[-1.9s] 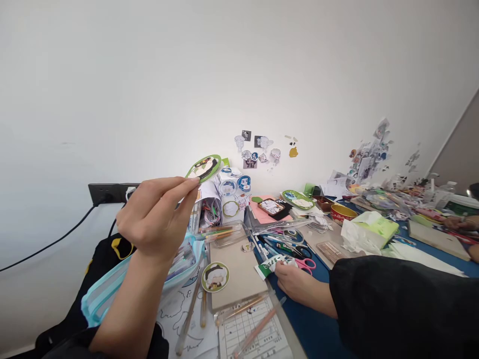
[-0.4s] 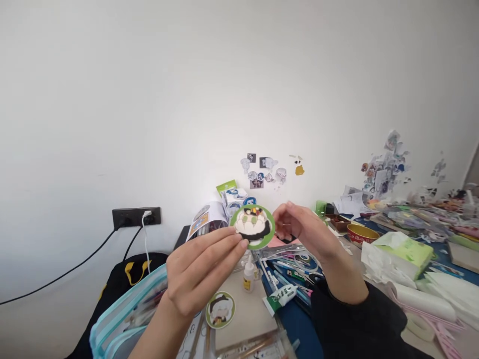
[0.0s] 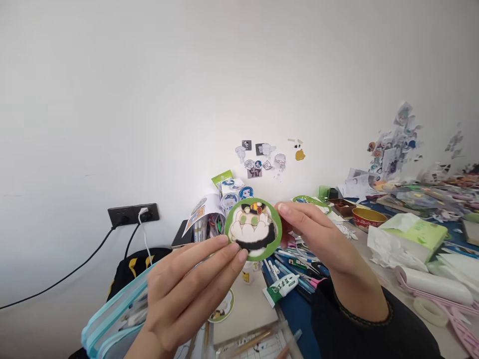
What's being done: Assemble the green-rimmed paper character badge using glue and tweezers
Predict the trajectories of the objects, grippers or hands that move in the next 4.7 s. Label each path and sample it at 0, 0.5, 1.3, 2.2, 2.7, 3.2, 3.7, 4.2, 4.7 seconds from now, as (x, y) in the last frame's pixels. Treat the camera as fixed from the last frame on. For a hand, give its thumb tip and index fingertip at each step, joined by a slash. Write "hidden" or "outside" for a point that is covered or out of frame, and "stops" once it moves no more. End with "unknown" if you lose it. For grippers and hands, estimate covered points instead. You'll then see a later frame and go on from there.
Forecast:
green-rimmed paper character badge: (253, 229) (251, 213) (164, 191) (152, 197) (157, 198) (166, 202) (175, 205) (181, 209) (191, 219)
left hand: (221, 256)/(242, 267) (220, 225)/(212, 202) (171, 199)/(166, 193) (171, 200)/(169, 196) (176, 203)/(172, 199) unknown
right hand: (276, 206)/(282, 242) (274, 203)/(282, 234) (328, 237)/(330, 240) (307, 297)/(308, 287) (311, 307)/(313, 295) (308, 274)/(309, 266) unknown

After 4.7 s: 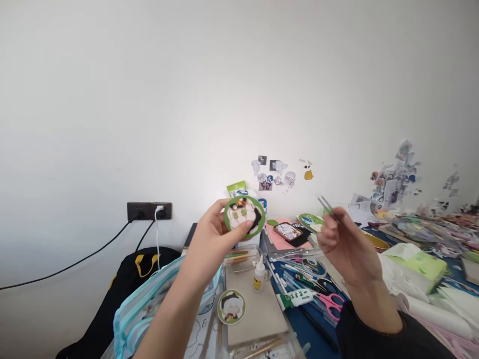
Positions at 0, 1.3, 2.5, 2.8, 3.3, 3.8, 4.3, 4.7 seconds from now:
green-rimmed paper character badge: (245, 217) (284, 261) (282, 270) stops
black tweezers: (330, 210) (324, 217) (318, 225) (319, 226) (320, 227) (322, 227) (321, 224) (319, 223)
left hand: (259, 219)/(247, 207) (309, 257)/(285, 233) (303, 277)/(288, 240) (302, 278)/(289, 240) (306, 279)/(289, 240) (307, 283)/(290, 244) (307, 271)/(287, 243) (305, 269)/(292, 245)
right hand: (336, 217)/(323, 217) (320, 217)/(318, 219) (317, 224)/(315, 229) (316, 225)/(315, 229) (316, 226)/(315, 231) (317, 231)/(316, 235) (314, 233)/(311, 235) (310, 231)/(308, 232)

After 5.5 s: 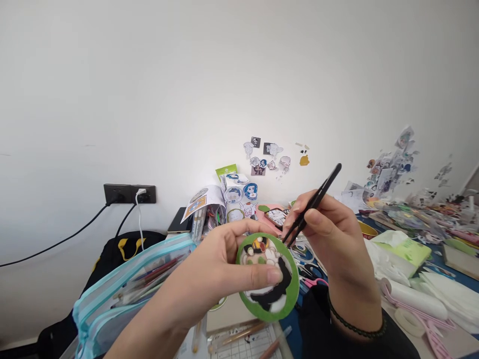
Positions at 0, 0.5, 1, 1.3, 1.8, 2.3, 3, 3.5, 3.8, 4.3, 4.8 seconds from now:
green-rimmed paper character badge: (267, 276) (259, 262) (237, 235) (254, 247) (261, 252) (263, 254) (262, 252) (262, 255) (263, 253) (260, 249) (249, 241)
black tweezers: (312, 205) (332, 198) (378, 190) (407, 213) (414, 223) (399, 214) (384, 209) (368, 203) (353, 202) (329, 204) (326, 209)
left hand: (288, 275)/(281, 236) (287, 258)/(273, 234) (256, 230)/(254, 228) (253, 251)/(272, 254) (259, 256)/(263, 257) (268, 259)/(271, 258) (265, 257)/(273, 259) (262, 263)/(275, 261) (269, 258)/(272, 260) (265, 245)/(262, 253) (256, 234)/(246, 244)
right hand: (304, 212)/(296, 211) (325, 200)/(319, 202) (360, 192)/(354, 190) (370, 217)/(365, 212) (366, 223)/(365, 214) (351, 220)/(349, 215) (344, 216)/(341, 211) (341, 210)/(340, 204) (338, 202)/(331, 202) (320, 198)/(313, 204) (309, 203)/(308, 217)

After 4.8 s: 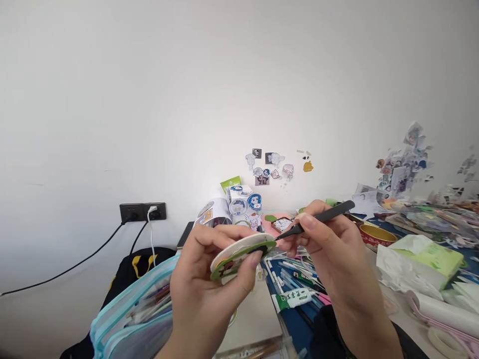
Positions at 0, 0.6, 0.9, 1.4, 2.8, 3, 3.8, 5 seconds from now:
green-rimmed paper character badge: (243, 255) (240, 250) (240, 253) (242, 253) (233, 243) (236, 243) (220, 232) (223, 239)
black tweezers: (315, 220) (314, 223) (315, 224) (315, 223) hidden (407, 196) (299, 216) (321, 210)
left hand: (251, 248)/(238, 259) (256, 236)/(230, 230) (257, 236)/(233, 229) (260, 237)/(238, 232) (248, 223)/(237, 221) (251, 227)/(234, 224) (235, 230)/(221, 230) (240, 242)/(221, 242)
right hand: (299, 215)/(299, 230) (290, 218)/(293, 235) stops

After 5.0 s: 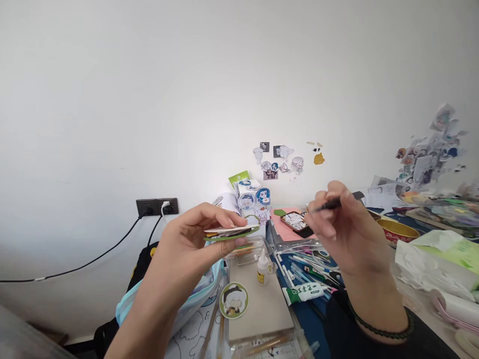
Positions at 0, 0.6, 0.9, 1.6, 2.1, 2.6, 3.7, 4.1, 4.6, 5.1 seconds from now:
green-rimmed paper character badge: (231, 233) (223, 233) (224, 234) (245, 235) (232, 233) (234, 240) (228, 237) (224, 241) (225, 250) (231, 256)
black tweezers: (335, 203) (408, 180) (401, 193) (374, 294) (416, 218) (374, 236) (371, 249) (371, 244) (374, 238) (360, 231)
left hand: (249, 237)/(229, 236) (239, 217)/(223, 210) (239, 218)/(222, 208) (258, 229)/(243, 220) (235, 240)/(227, 247) (237, 244)/(233, 259) (243, 244)/(238, 256) (243, 245)/(235, 261) (238, 255)/(228, 279) (241, 261)/(226, 283)
right hand: (340, 191)/(333, 207) (412, 180)/(427, 187) (370, 183)/(381, 182) (356, 289)/(347, 278) (380, 216)/(380, 207) (335, 230)/(349, 224) (324, 241)/(337, 239) (328, 240)/(346, 237) (329, 228)/(345, 225) (334, 230)/(337, 227)

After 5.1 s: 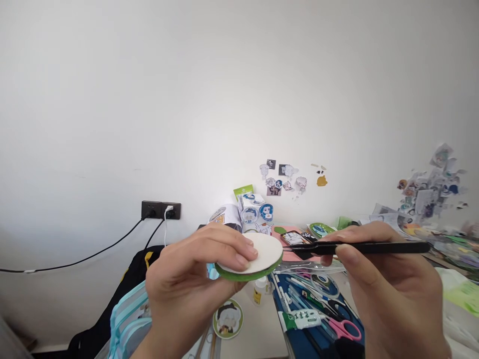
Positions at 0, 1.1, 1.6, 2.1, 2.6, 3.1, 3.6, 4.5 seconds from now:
green-rimmed paper character badge: (250, 256) (243, 248) (247, 251) (246, 249) (245, 239) (250, 252) (251, 252) (249, 246)
black tweezers: (358, 248) (360, 243) (363, 252) (369, 256) (372, 270) (378, 280) (373, 278) (364, 274)
left hand: (257, 262)/(248, 276) (245, 231)/(228, 228) (250, 233)/(236, 230) (250, 232)/(235, 227) (250, 233)/(233, 228) (253, 263)/(251, 277) (251, 261)/(256, 271) (257, 262)/(261, 268)
right hand: (336, 245)/(339, 243) (336, 244)/(348, 235) (329, 250)/(346, 248) (331, 254)/(351, 253) (330, 266)/(347, 271) (368, 286)/(374, 298) unknown

